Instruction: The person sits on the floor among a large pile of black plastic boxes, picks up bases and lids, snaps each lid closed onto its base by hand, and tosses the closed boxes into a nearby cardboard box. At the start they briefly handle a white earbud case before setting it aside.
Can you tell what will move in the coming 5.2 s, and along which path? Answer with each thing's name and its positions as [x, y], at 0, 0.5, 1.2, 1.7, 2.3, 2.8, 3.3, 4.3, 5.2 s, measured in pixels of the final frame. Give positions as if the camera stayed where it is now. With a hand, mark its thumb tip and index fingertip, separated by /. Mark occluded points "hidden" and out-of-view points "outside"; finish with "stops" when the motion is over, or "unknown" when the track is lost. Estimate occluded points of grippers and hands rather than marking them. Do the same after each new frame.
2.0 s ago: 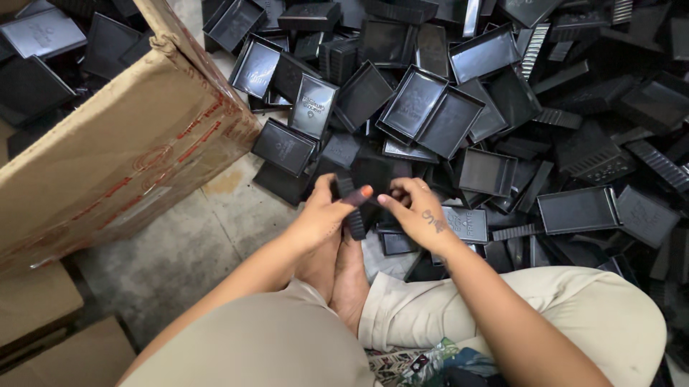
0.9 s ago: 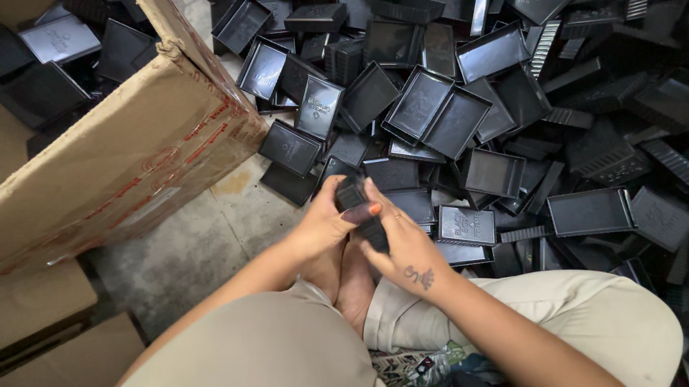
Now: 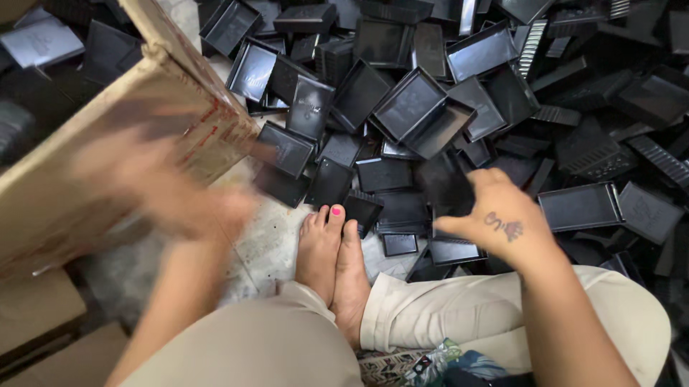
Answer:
black ribbed plastic box base: [445, 183] [338, 206] [353, 200] [352, 207] [322, 187] hidden hidden hidden hidden
black plastic box lid: [404, 207] [394, 220] [376, 197] [367, 214] [336, 184] hidden hidden hidden hidden
black ribbed plastic box base: hidden [463, 180] [463, 180] [463, 180] [463, 180] [409, 196] [315, 160] [326, 179] [345, 171]
left hand: [287, 154]/[214, 97] [327, 186]/[338, 177] [363, 227]/[355, 182] [367, 242]/[361, 183] [343, 210]/[319, 140] [350, 214]/[327, 139] [333, 177]/[297, 136] [330, 190]/[331, 151] [369, 213]/[362, 144]
right hand: [439, 226]/[468, 180] [408, 239]/[405, 223] [374, 235]/[384, 182] [363, 256]/[375, 194] [391, 225]/[408, 203] [412, 233]/[434, 193] [397, 249]/[392, 204] [385, 209]/[385, 186] [376, 249]/[358, 210]

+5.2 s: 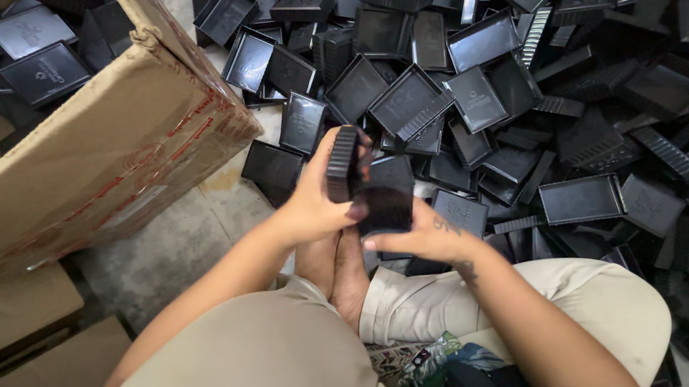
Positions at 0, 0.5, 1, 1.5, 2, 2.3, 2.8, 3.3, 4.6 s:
black ribbed plastic box base: [343, 163] [360, 188] [361, 184] [117, 101] hidden hidden hidden hidden hidden
black plastic box lid: [385, 210] [374, 199] [368, 186] [121, 102] hidden hidden hidden hidden hidden
black ribbed plastic box base: hidden hidden hidden [429, 174] [321, 200] [329, 209] [361, 222] [325, 206] [348, 234]
black plastic box lid: hidden hidden hidden hidden hidden hidden hidden [471, 255] [380, 216]
left hand: [368, 206]/[361, 136] [375, 184]/[371, 153] [389, 211]/[376, 152] [228, 139]/[92, 71] [332, 186]/[330, 167] [332, 193]/[333, 169] [368, 197]/[371, 176] [314, 164]/[350, 172] [361, 189]/[381, 199]
right hand: [375, 243]/[356, 204] [383, 207]/[374, 173] [366, 234]/[365, 187] [428, 199]/[435, 195] [431, 221]/[436, 209] [441, 241]/[438, 207] [388, 205]/[393, 207] [471, 261]/[473, 245] [405, 215]/[397, 176]

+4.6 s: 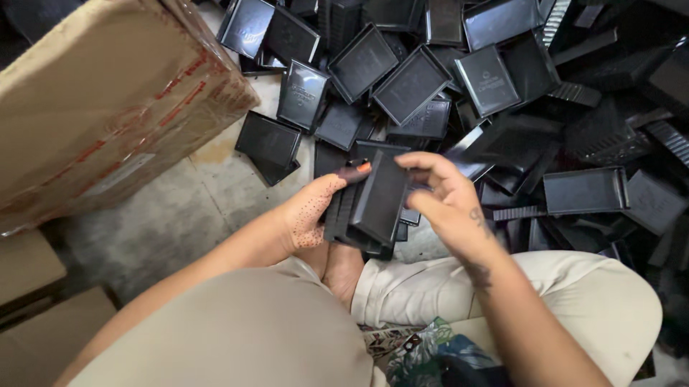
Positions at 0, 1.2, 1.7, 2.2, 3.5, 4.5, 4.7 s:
black ribbed plastic box base: [344, 215] [233, 90] hidden hidden hidden hidden hidden
black plastic box lid: [379, 199] [249, 81] hidden hidden hidden hidden hidden
black plastic box lid: hidden [505, 138] [510, 148] [373, 158] [41, 4] hidden hidden
black embossed plastic box lid: hidden [404, 203] [404, 203] [404, 203] [404, 203] [393, 204] [389, 197]
left hand: [361, 170]/[381, 181] [365, 190]/[330, 94] [271, 129]/[167, 57] [340, 148]/[356, 124] [153, 91]/[58, 11] [396, 199]/[404, 159] [392, 185]/[382, 173]
right hand: [406, 199]/[400, 157] [414, 199]/[450, 121] [516, 184]/[548, 143] [384, 187]/[415, 138] [451, 131]/[482, 73] [433, 214]/[471, 158] [432, 209]/[450, 165]

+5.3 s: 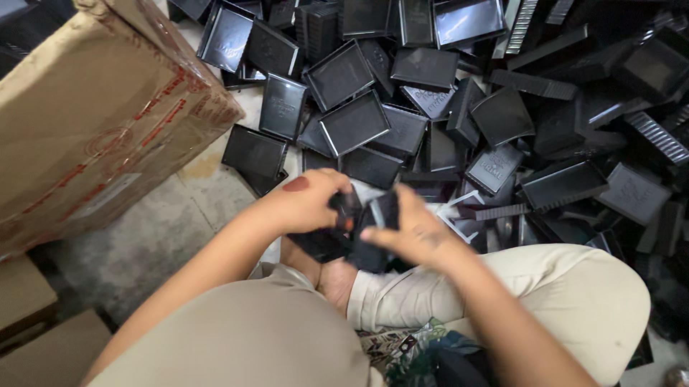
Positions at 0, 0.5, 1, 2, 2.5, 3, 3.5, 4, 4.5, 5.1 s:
black ribbed plastic box base: [376, 230] [348, 230] [391, 187] [369, 193] [375, 200] [374, 274] [267, 145] hidden hidden hidden
black embossed plastic box lid: [323, 236] [318, 240] [324, 253] hidden hidden hidden hidden hidden hidden hidden
black ribbed plastic box base: [503, 116] [503, 116] [503, 116] [503, 116] [503, 116] [503, 116] [499, 114] [374, 164] [363, 181] [337, 183]
left hand: [346, 222]/[348, 195] [340, 195]/[334, 177] [329, 233]/[360, 208] [351, 208]/[351, 157] [359, 232]/[369, 168] [374, 256]/[390, 235] [294, 170]/[256, 68] [383, 203]/[358, 129] [346, 181]/[351, 160] [325, 197]/[330, 164]
right hand: [360, 235]/[395, 174] [341, 271]/[351, 197] [365, 197]/[415, 150] [335, 241]/[365, 160] [336, 251]/[368, 170] [392, 212]/[384, 221] [463, 128]/[524, 88] [393, 188]/[405, 148] [392, 187]/[410, 176] [359, 200]/[362, 156]

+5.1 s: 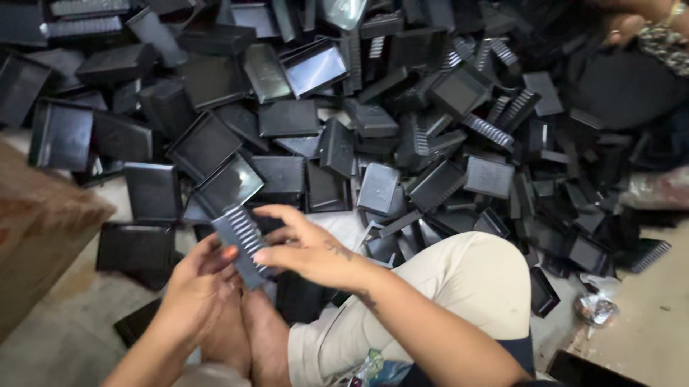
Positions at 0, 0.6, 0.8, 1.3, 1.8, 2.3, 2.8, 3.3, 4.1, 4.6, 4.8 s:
small black plastic box lid: [140, 322] [140, 322] [140, 322] [140, 322] [140, 322] [145, 329] [218, 277] [224, 305] [222, 300] [221, 299] [229, 298]
black ribbed plastic box base: [243, 246] [234, 251] [263, 285] [260, 300] hidden hidden hidden hidden hidden hidden hidden
black ribbed plastic box base: hidden hidden hidden hidden hidden [279, 245] [266, 262] [245, 291] [252, 292] stops
left hand: [235, 264]/[233, 229] [225, 271]/[225, 234] [243, 297]/[252, 248] [267, 330]/[265, 270] [251, 281]/[237, 260] [186, 334]/[115, 301] [235, 288]/[213, 232] [246, 271]/[253, 241] [249, 285]/[254, 256] [244, 282]/[250, 255] [245, 284]/[238, 253]
right hand: [263, 262]/[257, 214] [252, 274]/[245, 222] [251, 268]/[255, 213] [265, 241]/[271, 244] [279, 289]/[254, 255] [294, 277]/[299, 265] [257, 301]/[277, 297] [248, 322]/[263, 314] [337, 206]/[353, 150] [369, 181]/[380, 138] [362, 135]/[378, 86]

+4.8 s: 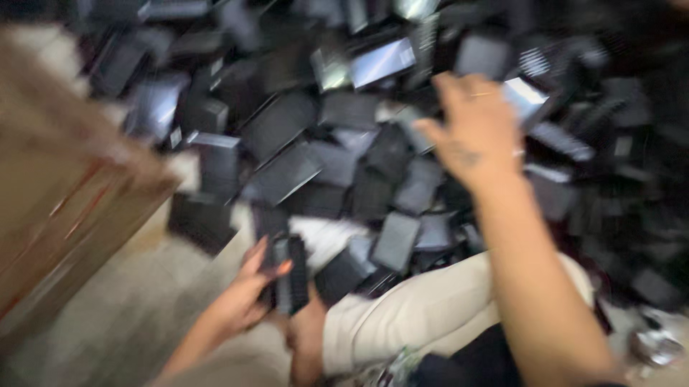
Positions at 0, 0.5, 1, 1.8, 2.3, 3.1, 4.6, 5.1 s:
small black plastic box lid: [276, 274] [275, 249] [267, 250] [266, 257] [268, 258] [271, 255] [264, 253] [281, 267]
black ribbed plastic box base: [292, 275] [274, 260] [274, 270] [289, 266] [289, 262] [298, 250] [297, 253] [272, 276]
left hand: [289, 263]/[284, 233] [278, 278]/[278, 229] [280, 270]/[279, 232] [280, 282]/[279, 238] [287, 279]/[276, 235] [289, 277]/[265, 232] [276, 278]/[258, 234] [273, 268]/[271, 232]
right hand: [421, 131]/[444, 82] [311, 286]/[325, 213] [293, 311]/[309, 263] [284, 307]/[287, 238] [296, 299]/[284, 240] [290, 289]/[319, 202] [283, 279]/[294, 245] [272, 275]/[287, 238]

